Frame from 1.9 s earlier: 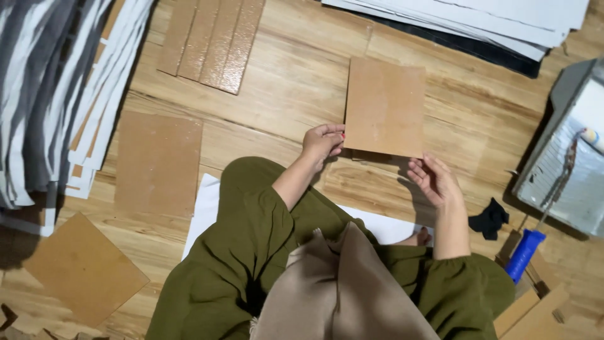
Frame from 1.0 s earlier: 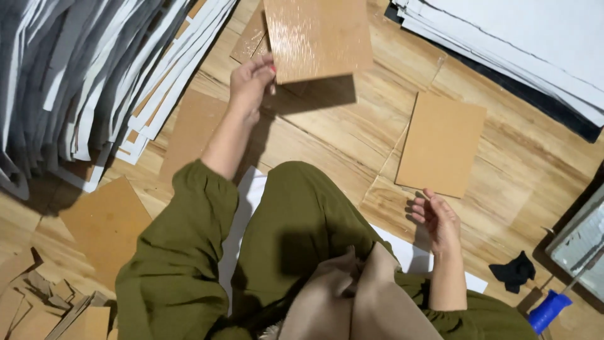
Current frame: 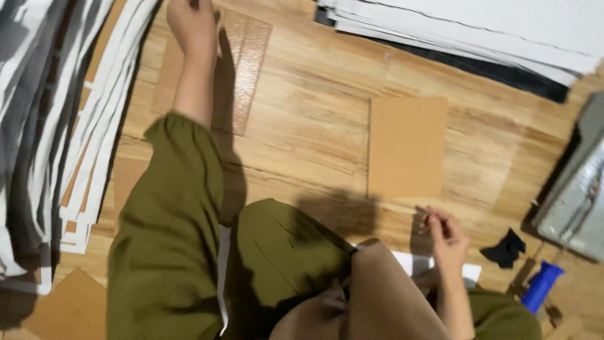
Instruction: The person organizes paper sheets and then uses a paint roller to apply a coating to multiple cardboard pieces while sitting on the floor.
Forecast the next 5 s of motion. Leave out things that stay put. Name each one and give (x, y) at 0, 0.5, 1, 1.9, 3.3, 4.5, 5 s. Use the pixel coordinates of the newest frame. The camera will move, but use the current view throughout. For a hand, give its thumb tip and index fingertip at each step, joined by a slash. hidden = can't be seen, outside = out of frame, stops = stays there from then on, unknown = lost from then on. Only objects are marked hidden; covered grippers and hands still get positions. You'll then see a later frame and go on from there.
paint roller with blue handle: (571, 231) (595, 233) outside (451, 276) (423, 214) (419, 288) (431, 301)
left hand: outside (402, 218)/(399, 193) (390, 205)/(383, 175) (377, 195)/(376, 181) (378, 193)/(375, 183) (335, 174)/(341, 165) (331, 172)/(339, 165)
right hand: (432, 220)/(432, 209) (540, 297)/(568, 293) outside outside (446, 312)/(448, 274) outside outside

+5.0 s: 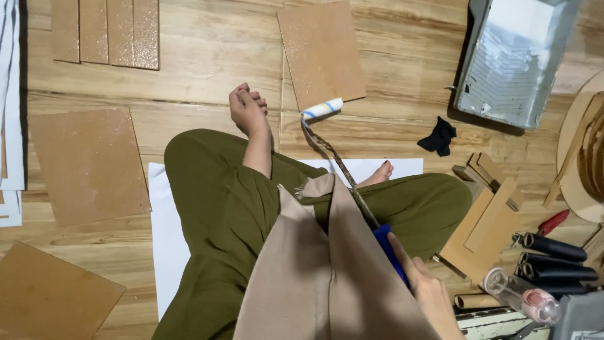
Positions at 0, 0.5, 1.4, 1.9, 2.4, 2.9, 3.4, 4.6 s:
brown cardboard sheet: (321, 55) (321, 55) (321, 55) (321, 55) (321, 55) (322, 49) (326, 57) (483, 98)
paint roller with blue handle: (350, 181) (363, 176) (370, 161) (415, 76) (485, 115) (479, 120) stops
left hand: (240, 92)/(248, 85) (243, 92)/(248, 85) (253, 92)/(259, 86) (277, 94)/(279, 87) (293, 92)/(281, 89) (297, 83)/(285, 85) (290, 87)/(284, 87) (405, 115)/(403, 98)
right hand: (392, 281)/(394, 235) (392, 257)/(394, 221) (401, 245)/(403, 207) (421, 150)/(446, 108) (457, 174)/(476, 171) (364, 87)/(370, 80) (360, 91)/(359, 86) (501, 164)/(504, 152)

